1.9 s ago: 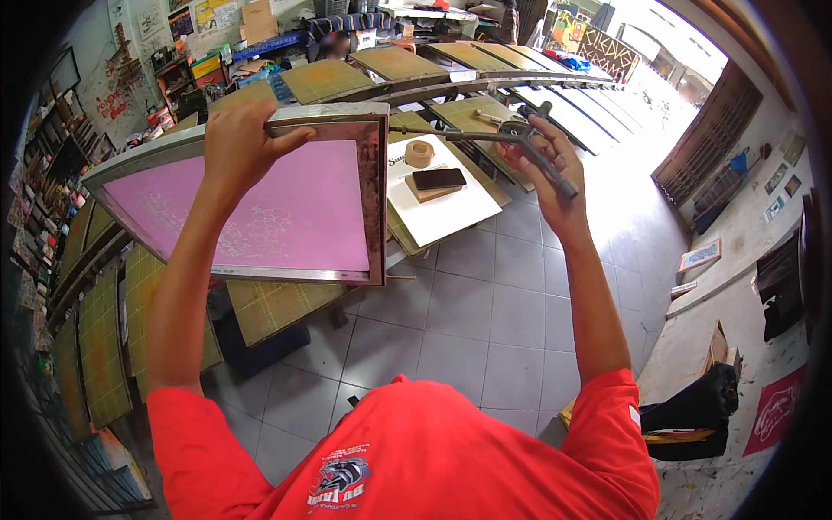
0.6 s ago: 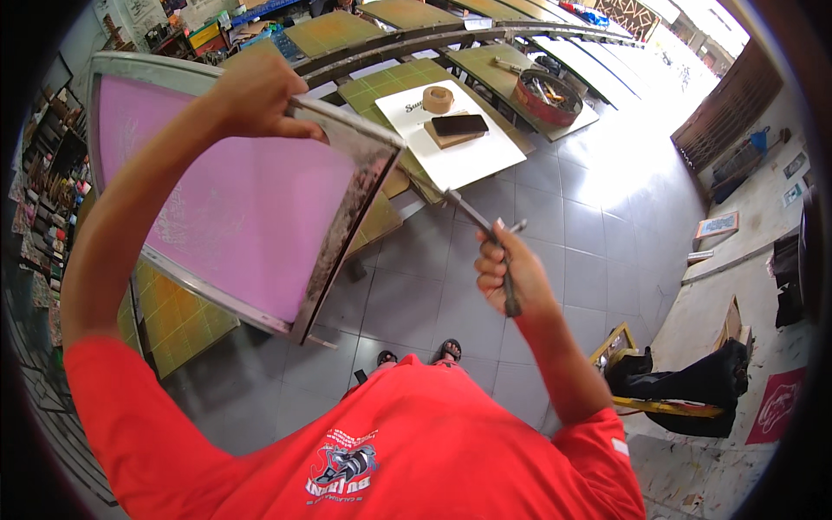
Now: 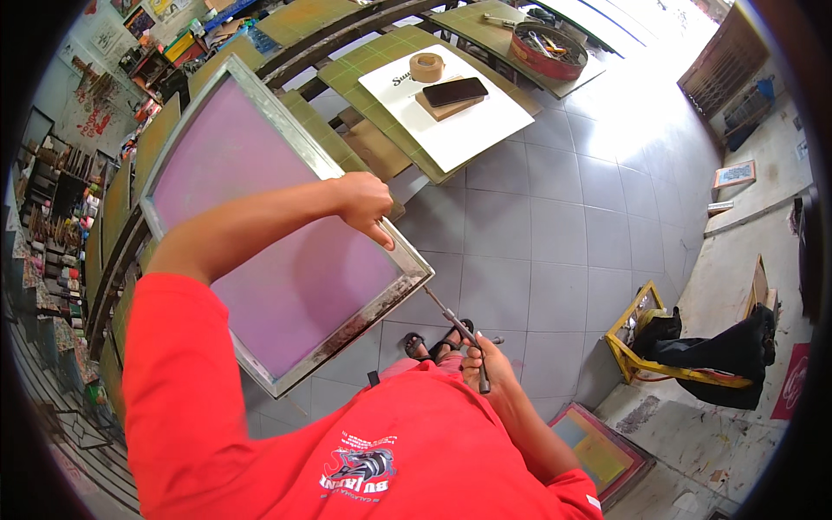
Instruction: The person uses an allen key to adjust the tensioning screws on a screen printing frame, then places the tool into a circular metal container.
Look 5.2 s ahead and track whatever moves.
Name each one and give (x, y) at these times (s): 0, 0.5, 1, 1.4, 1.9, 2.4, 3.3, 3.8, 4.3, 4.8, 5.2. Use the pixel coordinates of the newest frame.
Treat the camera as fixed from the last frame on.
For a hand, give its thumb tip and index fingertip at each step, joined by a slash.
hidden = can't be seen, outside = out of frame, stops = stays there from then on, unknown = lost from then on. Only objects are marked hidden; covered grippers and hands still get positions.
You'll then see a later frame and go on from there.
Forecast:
metal screen printing frame with pink mesh: (270, 237) (284, 190) (280, 182) (280, 179) (280, 176) (275, 179) (273, 191) stops
Y-shaped metal socket wrench: (472, 341) (460, 326) (448, 299) (442, 293) (435, 292) (432, 283) (427, 274) (432, 276) (427, 281) (427, 279) (433, 271)
left hand: (386, 246)/(362, 216) (396, 231)/(378, 207) (378, 205)/(366, 188) unknown
right hand: (479, 333)/(468, 343) (464, 320)/(456, 329) (455, 292)/(446, 301) (451, 289)/(441, 297) (443, 286)/(431, 294) (437, 280)/(423, 284) (448, 316)/(453, 296) (464, 302)/(460, 277) (430, 291)/(421, 295) (430, 286)/(428, 291) (443, 269)/(434, 282)

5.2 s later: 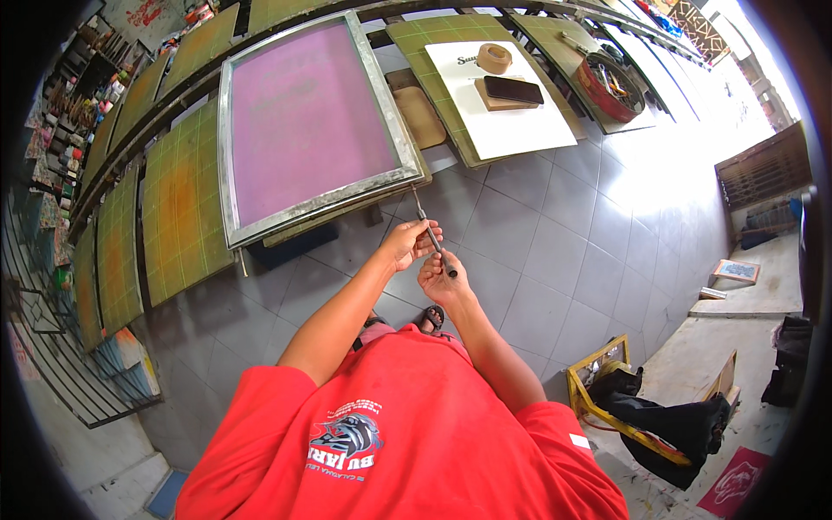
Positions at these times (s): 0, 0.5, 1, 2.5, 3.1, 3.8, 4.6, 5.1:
right hand: (446, 248)/(435, 257) (444, 250)/(430, 254) (434, 264)/(445, 258) (433, 259)/(447, 257) (427, 270)/(452, 258) (436, 254)/(425, 263) (445, 251)/(442, 261) (457, 249)/(441, 257)

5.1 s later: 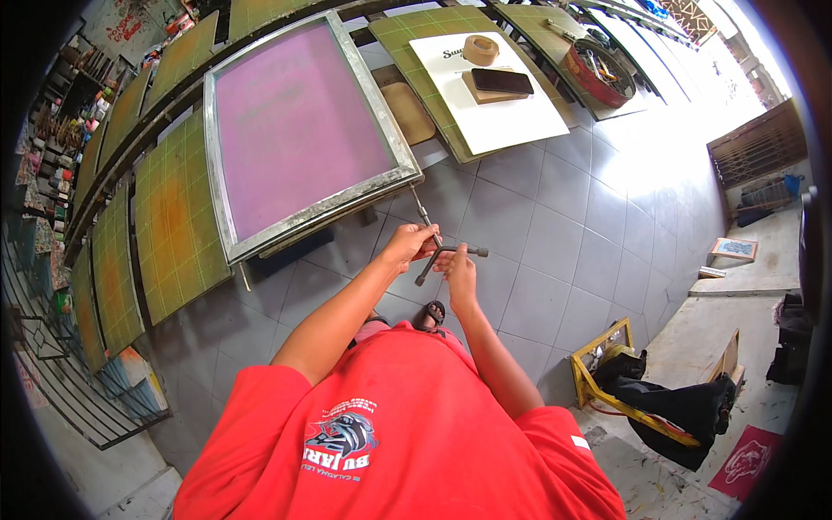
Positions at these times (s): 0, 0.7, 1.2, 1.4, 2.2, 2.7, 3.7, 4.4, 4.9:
right hand: (455, 247)/(440, 256) (444, 246)/(434, 252) (437, 253)/(437, 262) (445, 243)/(430, 257) (455, 248)/(436, 254) (441, 257)/(452, 250) (437, 254)/(446, 247) (447, 244)/(441, 250) (448, 254)/(448, 255)

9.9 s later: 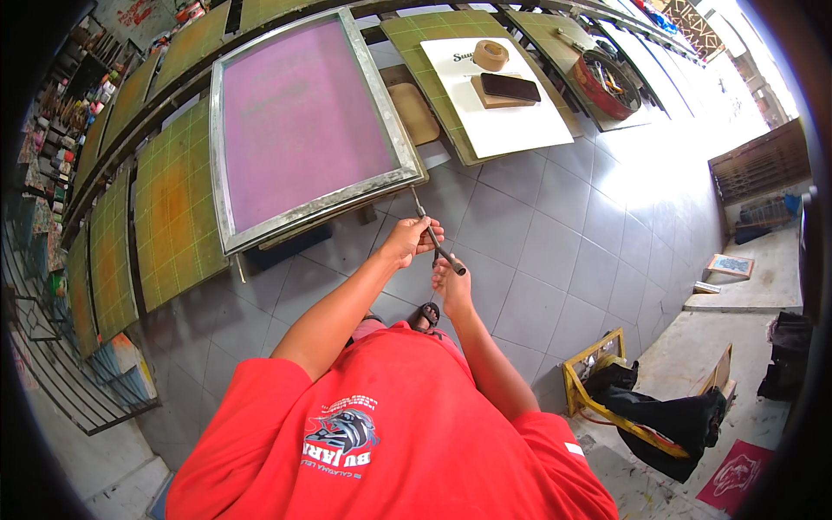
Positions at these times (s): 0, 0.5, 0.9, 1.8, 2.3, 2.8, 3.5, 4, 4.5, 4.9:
Y-shaped metal socket wrench: (437, 247) (433, 250) (436, 248) (439, 247) (436, 250) (437, 246) (433, 248) (452, 281) (539, 152) (536, 124)
left hand: (428, 216)/(437, 225) (431, 218)/(435, 227) (431, 218)/(437, 225) (433, 221)/(435, 226) (437, 222)/(428, 228) (434, 217)/(430, 226) (432, 221)/(429, 228) (443, 255)/(444, 262) (347, 308)/(350, 310) (319, 338)/(318, 339)
right hand: (449, 254)/(443, 259) (438, 251)/(436, 261) (439, 253)/(439, 261) (445, 246)/(437, 254) (435, 265)/(438, 261) (435, 253)/(440, 247) (441, 269)/(437, 272) (450, 290)/(453, 270) (536, 161)/(535, 157) (533, 133)/(534, 123)

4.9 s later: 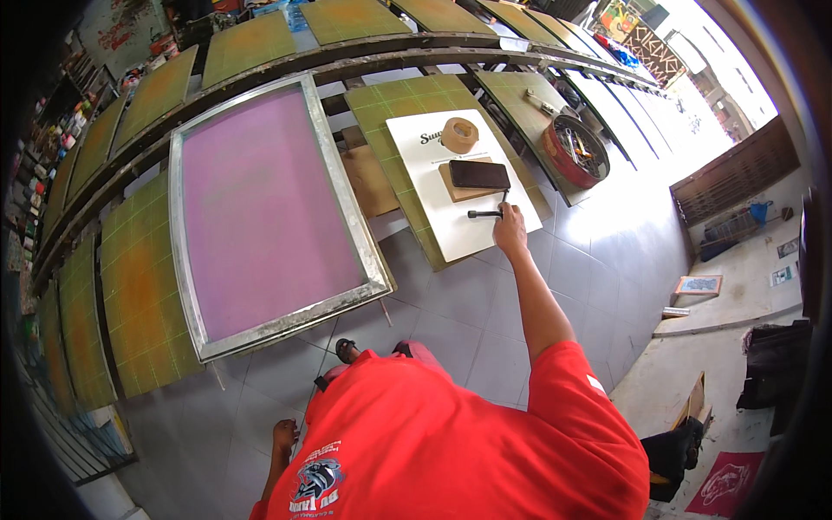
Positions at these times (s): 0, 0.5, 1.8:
left hand: (297, 421)/(295, 421) (330, 401)/(332, 403) (321, 399)/(308, 403)
right hand: (499, 218)/(501, 207) (577, 174)/(577, 171) (456, 151)/(444, 139)

